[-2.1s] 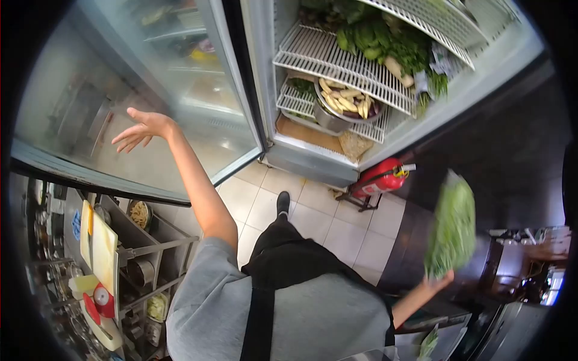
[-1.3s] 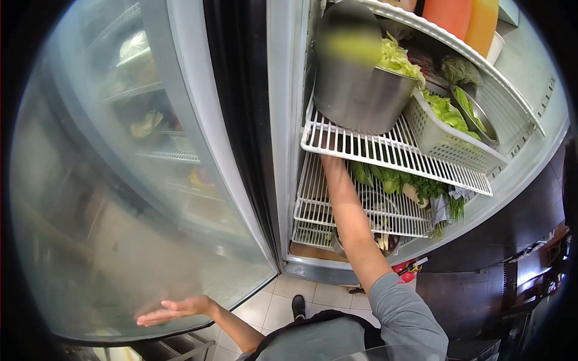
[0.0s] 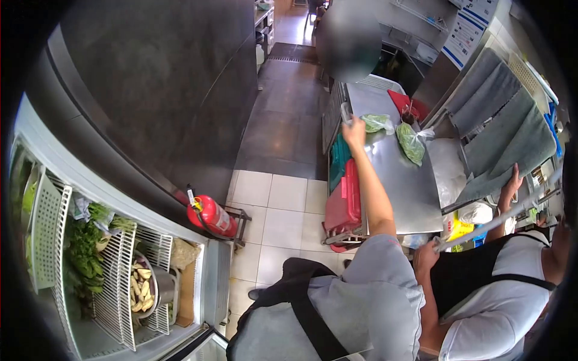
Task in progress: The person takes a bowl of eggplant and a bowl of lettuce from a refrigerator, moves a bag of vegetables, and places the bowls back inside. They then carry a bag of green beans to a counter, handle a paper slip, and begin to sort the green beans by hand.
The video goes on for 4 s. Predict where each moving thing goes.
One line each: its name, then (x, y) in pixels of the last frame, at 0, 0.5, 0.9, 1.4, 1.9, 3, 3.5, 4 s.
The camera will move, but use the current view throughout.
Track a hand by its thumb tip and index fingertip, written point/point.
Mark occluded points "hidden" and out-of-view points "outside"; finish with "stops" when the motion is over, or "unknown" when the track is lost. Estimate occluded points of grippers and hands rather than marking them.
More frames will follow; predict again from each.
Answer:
clear bag of green vegetables: (376, 123) (315, 169) (239, 226) (156, 289) hidden hidden hidden hidden

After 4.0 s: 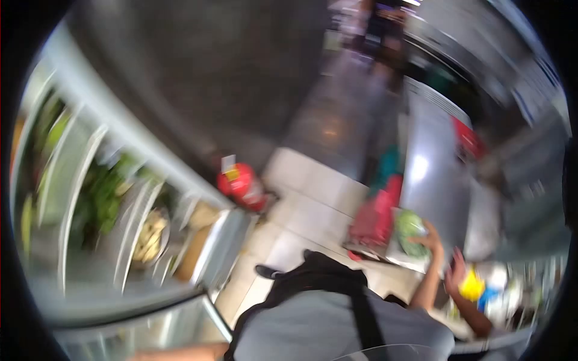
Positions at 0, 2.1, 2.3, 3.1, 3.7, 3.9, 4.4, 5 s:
steel bowl of cut eggplant stacked on a pot: (150, 237) (150, 237) (150, 237) (153, 237) (154, 241) (156, 247) (149, 238) (151, 238)

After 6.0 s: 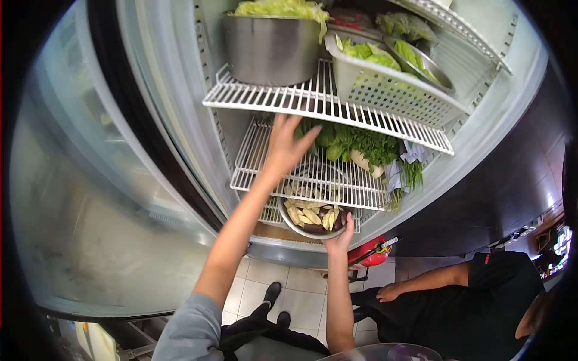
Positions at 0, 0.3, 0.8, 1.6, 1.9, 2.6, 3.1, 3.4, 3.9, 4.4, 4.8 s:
steel bowl of cut eggplant stacked on a pot: (314, 209) (316, 209) (301, 258) (276, 147) (272, 144) (272, 148) (272, 148) (272, 148) hidden hidden hidden
glass refrigerator door: (104, 194) (104, 194) (104, 194) (104, 194) (104, 194) (64, 139) (29, 204) hidden outside hidden hidden
left hand: (315, 129)/(308, 105) (286, 204)/(288, 203) (263, 258)/(279, 251) (230, 120)/(254, 117) (231, 310)/(167, 220) unknown
right hand: (351, 214)/(340, 206) (350, 210)/(339, 205) (339, 270)/(329, 257) (318, 150)/(313, 140) (330, 133)/(315, 128) (347, 321)/(342, 307) outside outside outside/(379, 343) outside outside

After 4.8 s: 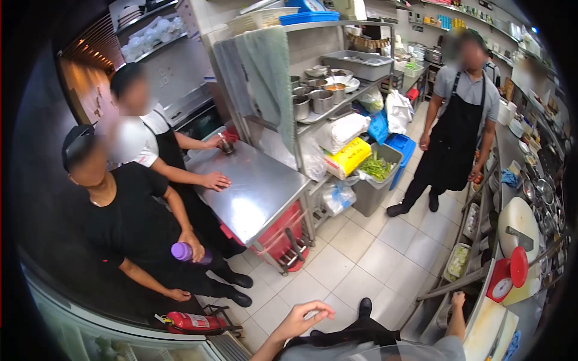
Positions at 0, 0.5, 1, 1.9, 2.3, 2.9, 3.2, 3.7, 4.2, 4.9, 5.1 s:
left hand: (327, 315)/(333, 312) (469, 266)/(469, 271) (494, 203)/(493, 207) (485, 91)/(498, 93) (458, 68)/(471, 65) (448, 55)/(457, 57) (441, 51)/(448, 53) (425, 62)/(424, 61) (410, 69)/(406, 67) (404, 71)/(399, 69) (404, 70)/(399, 69)
right hand: (455, 292)/(455, 293) (419, 311)/(419, 311) (437, 249)/(435, 248) (490, 157)/(487, 160) (471, 125)/(470, 127) (468, 99)/(467, 102) (444, 87)/(443, 89) (430, 76)/(429, 78) (414, 68)/(413, 66) (408, 69)/(406, 69) (409, 68)/(408, 69)

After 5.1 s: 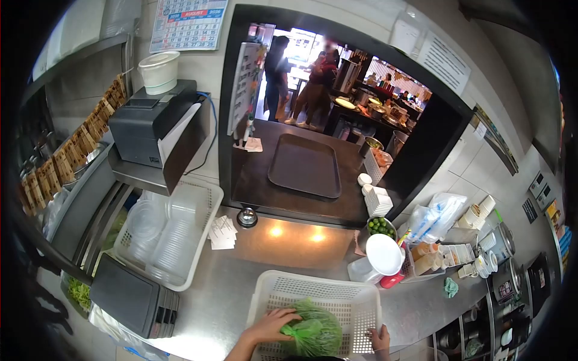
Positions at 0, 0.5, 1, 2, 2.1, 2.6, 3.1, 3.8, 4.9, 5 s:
white perforated plastic basket: (315, 318) (309, 320) (303, 319) (309, 320) stops
green plastic bag of green beans: (312, 332) (305, 332) (305, 332) (329, 335) (331, 337) (342, 337) (331, 335) (321, 352) (323, 356) (324, 357)
left hand: (294, 340)/(300, 318) (296, 347)/(298, 300) outside (310, 350)/(307, 338) (312, 348)/(309, 337) (347, 327)/(347, 317) (331, 328)/(327, 317) (307, 328)/(299, 320) (307, 355)/(305, 342) outside/(314, 354)
right hand: (373, 330)/(375, 326) (364, 332)/(370, 329) (367, 329)/(374, 321) (329, 351)/(327, 338) (334, 350)/(332, 336) (350, 325)/(351, 316) (345, 323)/(342, 311) (340, 328)/(337, 325) (327, 353)/(324, 347) (322, 356)/(322, 349)

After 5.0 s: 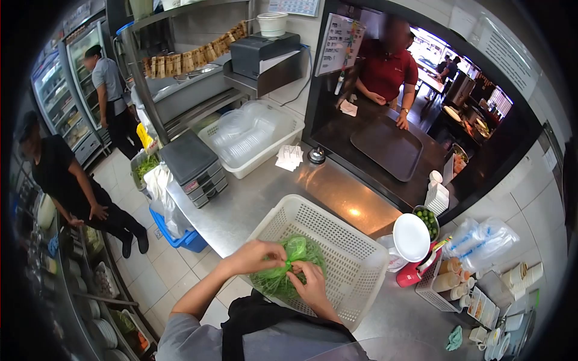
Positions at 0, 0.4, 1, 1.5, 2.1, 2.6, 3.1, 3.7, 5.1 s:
green plastic bag of green beans: (288, 269) (290, 265) (292, 263) (295, 260) (298, 256) (301, 259) (302, 265) (302, 265) (296, 265)
left hand: (279, 266)/(282, 257) (282, 269)/(287, 260) (281, 272)/(285, 262) (281, 273)/(285, 264) (276, 270)/(283, 262) (283, 269)/(285, 260) (287, 270)/(285, 265) (291, 279)/(296, 272) (281, 276)/(287, 264)

